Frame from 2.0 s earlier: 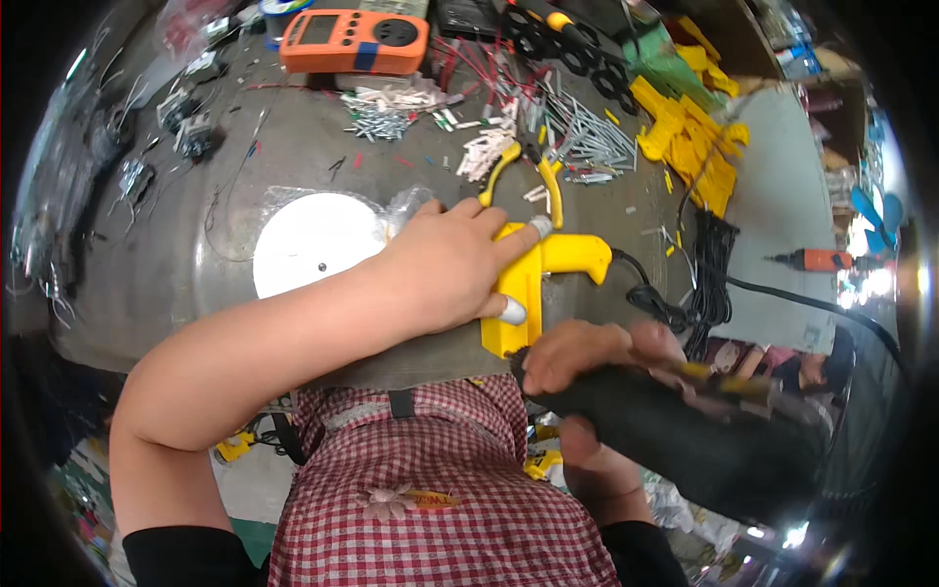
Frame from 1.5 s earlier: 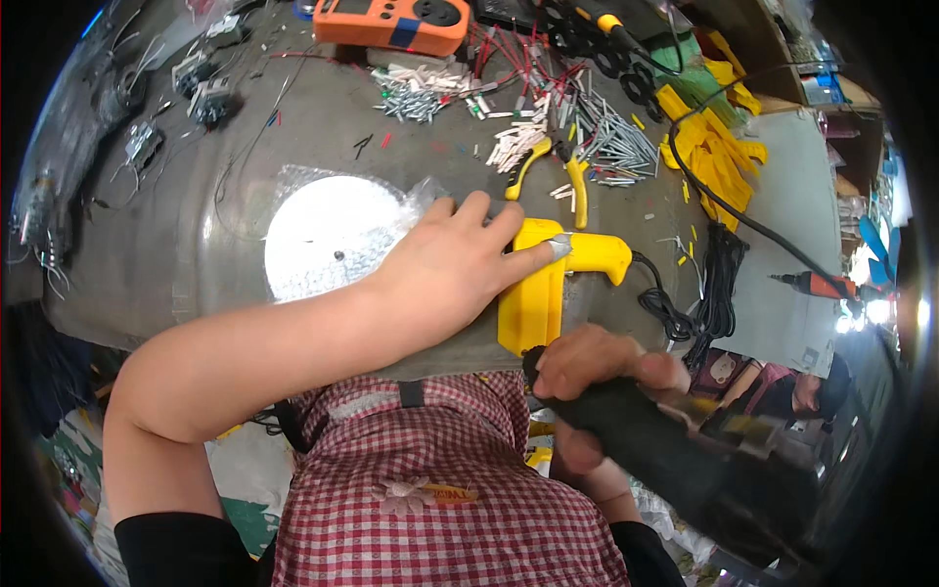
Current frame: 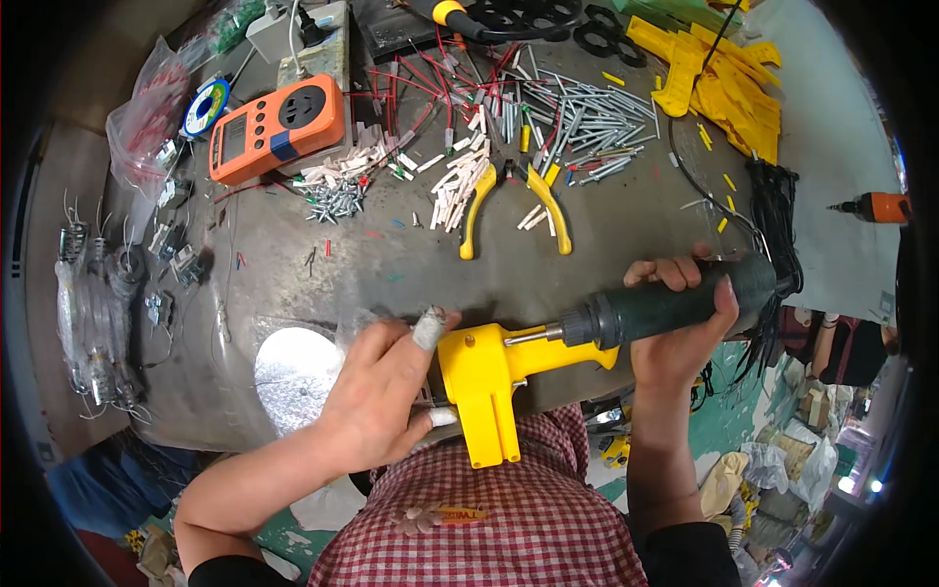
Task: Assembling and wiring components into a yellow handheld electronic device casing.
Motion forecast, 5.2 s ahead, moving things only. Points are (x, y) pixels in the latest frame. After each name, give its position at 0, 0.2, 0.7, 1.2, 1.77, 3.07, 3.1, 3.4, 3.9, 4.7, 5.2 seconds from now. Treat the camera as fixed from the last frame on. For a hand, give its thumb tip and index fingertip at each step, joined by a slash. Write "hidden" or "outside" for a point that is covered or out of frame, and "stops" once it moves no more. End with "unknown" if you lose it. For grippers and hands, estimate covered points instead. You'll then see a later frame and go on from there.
dark green electric screwdriver: (660, 305) (661, 303) (659, 310) (676, 350) (691, 347) (663, 352) (662, 353) (670, 343) (673, 286) (656, 293) (662, 292)
right hand: (728, 283)/(705, 248) (730, 280)/(705, 246) (733, 285)/(706, 248) (748, 329)/(720, 281) (761, 327)/(737, 280) (733, 340)/(720, 293) (732, 339)/(718, 293) (758, 334)/(721, 270) (782, 301)/(717, 202) (722, 259)/(699, 231) (723, 261)/(700, 232)

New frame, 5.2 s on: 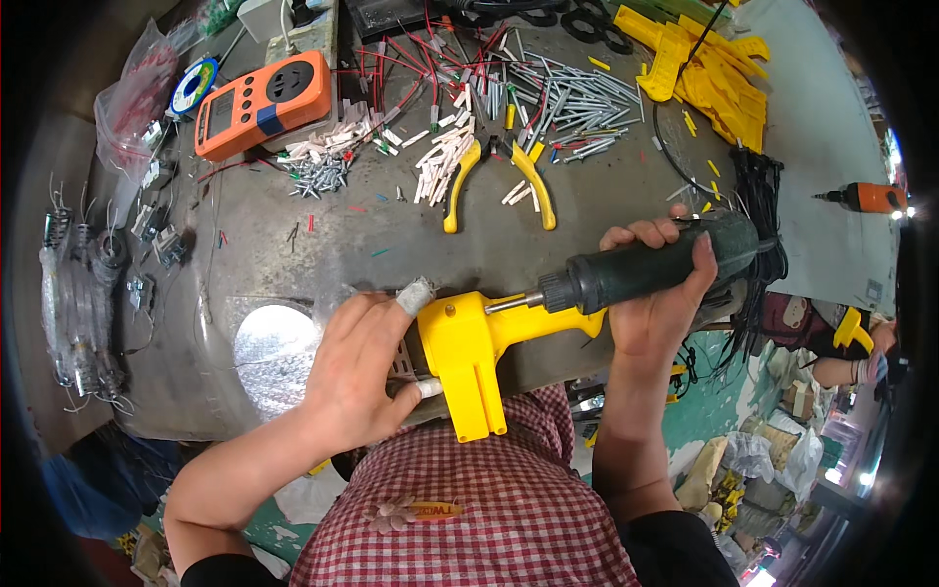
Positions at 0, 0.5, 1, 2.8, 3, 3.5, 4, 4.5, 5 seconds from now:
dark green electric screwdriver: (646, 269) (667, 274) (653, 312) (642, 325) (644, 327) (654, 298) (646, 275) (634, 277) (713, 284)
left hand: (405, 384)/(420, 291) (417, 377)/(414, 281) (415, 373)/(404, 274) (406, 379)/(431, 303) (403, 379)/(431, 303) (410, 387)/(416, 281) (402, 392)/(425, 295) (405, 397)/(424, 288) (420, 384)/(476, 346)
right hand: (707, 238)/(684, 210) (777, 291)/(711, 211) (727, 293)/(703, 247) (716, 311)/(695, 264) (718, 316)/(697, 268) (728, 283)/(705, 235) (713, 246)/(682, 216) (704, 238)/(671, 210) (794, 275)/(741, 181)

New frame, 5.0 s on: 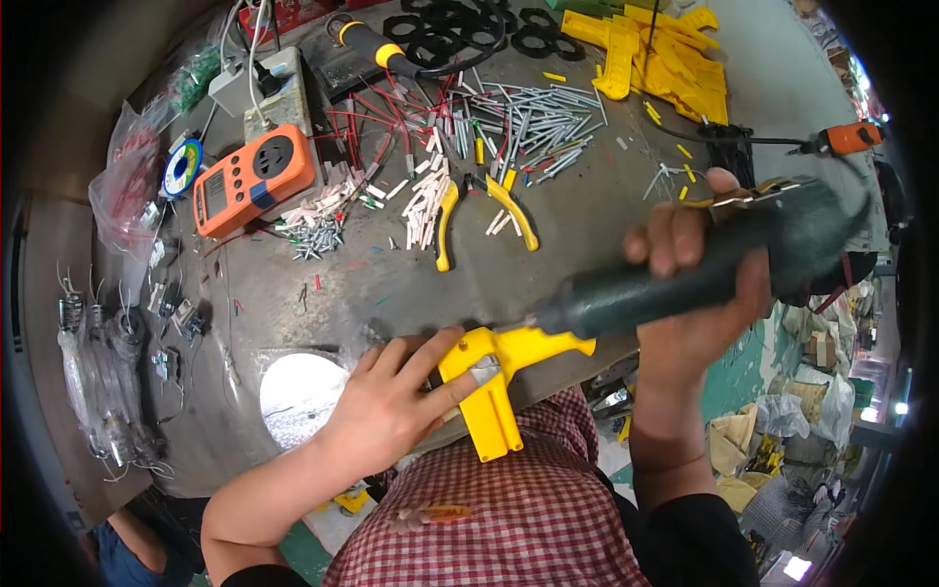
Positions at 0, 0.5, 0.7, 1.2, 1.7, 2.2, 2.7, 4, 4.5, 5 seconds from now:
yellow-handled device with round plate and cord: (477, 379) (308, 385) (473, 384) (409, 351) (428, 377) (250, 402) (213, 406) (310, 513) hidden hidden
dark green electric screwdriver: (690, 271) (548, 405) (316, 333) outside (723, 205) stops
black ring gasket: hidden hidden hidden hidden hidden hidden hidden hidden (472, 331) (506, 340)
bubble-wrapped round heating plate: hidden hidden hidden hidden hidden hidden hidden hidden (91, 310) (130, 320)
left hand: (441, 408)/(485, 366) (444, 407)/(469, 364) (420, 398)/(454, 353) (382, 404)/(386, 331) (381, 426)/(371, 354) (273, 447)/(249, 373) (222, 432)/(192, 400) (341, 519)/(325, 514) (99, 401)/(68, 390) (127, 365)/(81, 329)
right hand: (761, 250)/(698, 172) (448, 456)/(426, 346) (410, 448)/(344, 311) (577, 88)/(631, 57) (716, 242)/(712, 220) (536, 279)/(534, 234) (233, 189)/(222, 159) (591, 38)/(592, 30) (488, 356)/(477, 346) (523, 365)/(494, 328)

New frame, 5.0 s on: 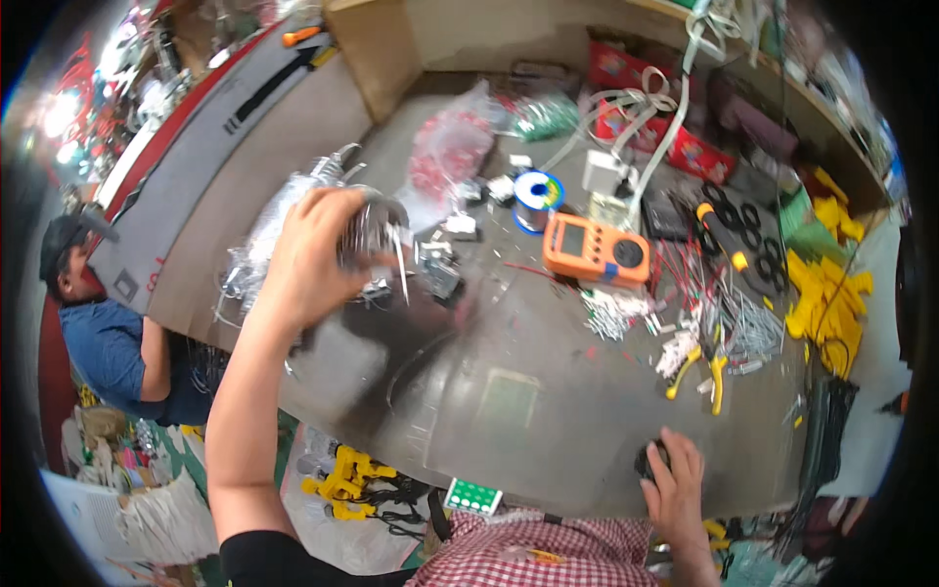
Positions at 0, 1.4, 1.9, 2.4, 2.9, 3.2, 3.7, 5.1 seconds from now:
black ring gasket: (650, 462) (641, 463) (619, 459) (650, 457) (650, 457) (650, 457) (650, 457) (639, 455)
bubble-wrapped round heating plate: (359, 235) (502, 431) (492, 434) (509, 434) (509, 434) (509, 434) (509, 434) (498, 429)
yellow plastic casing half: (805, 296) (805, 296) (794, 289) (761, 343) (586, 356) (656, 365) (658, 381) (683, 444)
pair of long metal screws: hidden hidden hidden hidden (723, 364) (715, 402) (681, 415) (636, 475)
left hand: (371, 269)/(365, 201) (618, 478)/(643, 431) (609, 486)/(636, 431) (645, 468)/(665, 385) (578, 401)/(558, 352) (623, 410)/(622, 370) (653, 429)/(649, 377) (622, 480)/(643, 426)
right hand: (649, 485)/(655, 448) (669, 440)/(669, 434) (791, 309)/(800, 302) (758, 399)/(765, 363) (733, 370)/(733, 360) (718, 403)/(720, 384) (688, 406)/(690, 382) (706, 470)/(703, 434)

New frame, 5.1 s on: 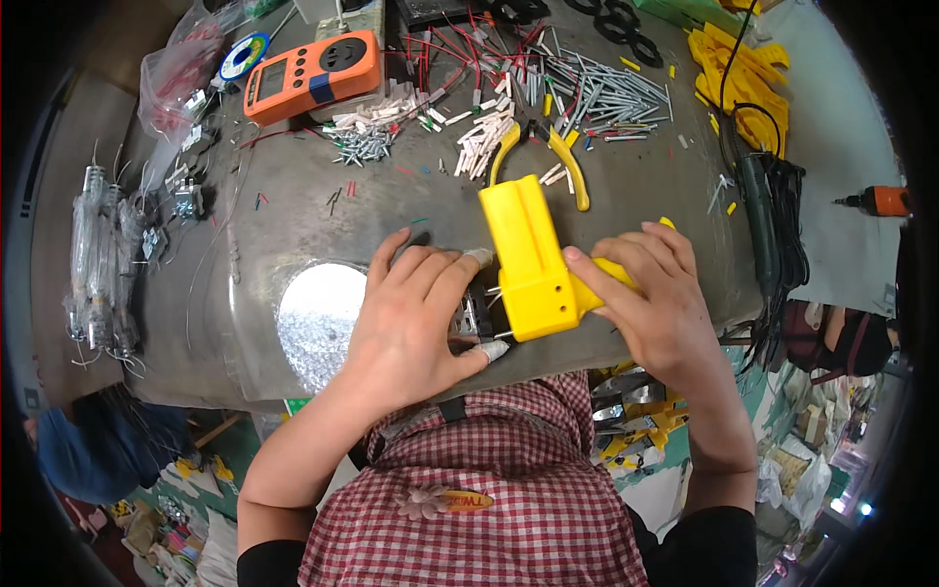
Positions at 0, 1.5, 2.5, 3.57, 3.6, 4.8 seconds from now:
dark green electric screwdriver: (761, 220) (704, 278) (687, 271) (705, 321) (701, 320) (690, 308)
black ring gasket: (483, 308) (464, 330) (480, 327) (469, 329) (468, 329) hidden
bubble-wrapped round heating plate: (337, 323) (319, 327) (338, 326) (327, 322) (325, 323) (334, 321)
yellow plastic casing half: (546, 276) (532, 298) (525, 294) (528, 296) (526, 295) (517, 295)
left hand: (487, 344)/(478, 264) (467, 362)/(466, 284) (482, 369)/(478, 282) (473, 363)/(467, 279) stops
right hand: (612, 304)/(582, 253) (751, 259)/(733, 225) (746, 252)/(726, 221) (763, 311)/(748, 264) (763, 313)/(749, 266) (760, 276)/(734, 247)

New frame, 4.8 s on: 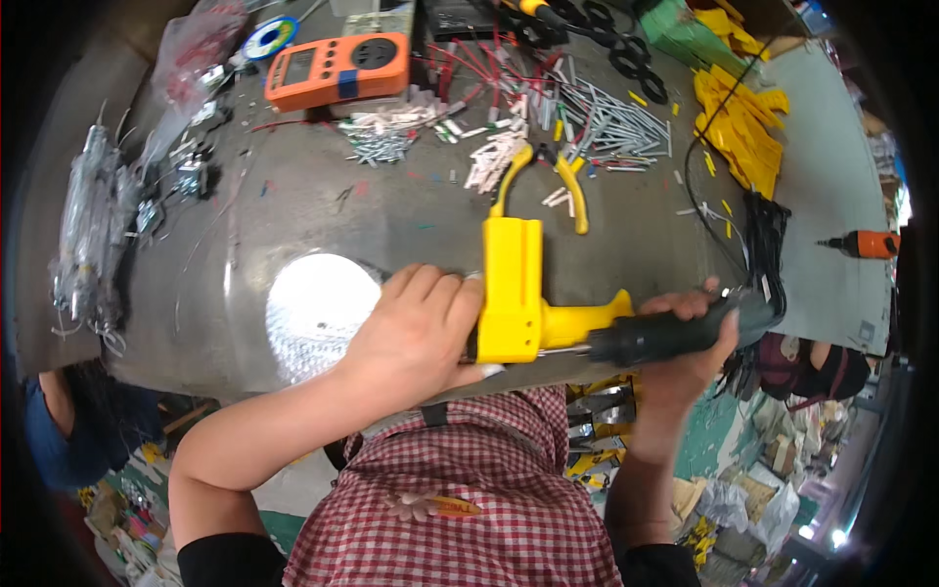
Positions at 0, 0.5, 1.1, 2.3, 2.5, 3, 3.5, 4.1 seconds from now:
dark green electric screwdriver: (675, 330) (706, 230) stops
black ring gasket: hidden (480, 325) (480, 325) (446, 284) (447, 286) (451, 284) (451, 284) hidden
bubble-wrapped round heating plate: (330, 316) (348, 317) (348, 317) (332, 289) (332, 289) (346, 303) stops
yellow plastic casing half: (521, 305) (541, 283) (511, 315) (502, 301) (505, 298) (499, 304) stops
indicator light with red wires: hidden hidden hidden hidden (541, 92) (660, 132) (614, 145) (452, 191)
left hand: (471, 367)/(472, 284) (292, 413)/(273, 397) (331, 413)/(325, 395) (313, 372)/(304, 336) (336, 355)/(326, 314) (436, 204)/(450, 178) (451, 123)/(456, 99) (419, 181)/(437, 131)
right hand: (742, 305)/(720, 278) (567, 288)/(564, 260) (337, 419)/(343, 410) (587, 251)/(591, 241) (545, 117)/(552, 113) (650, 149)/(647, 145) (604, 162)/(586, 167) (481, 242)/(466, 247)

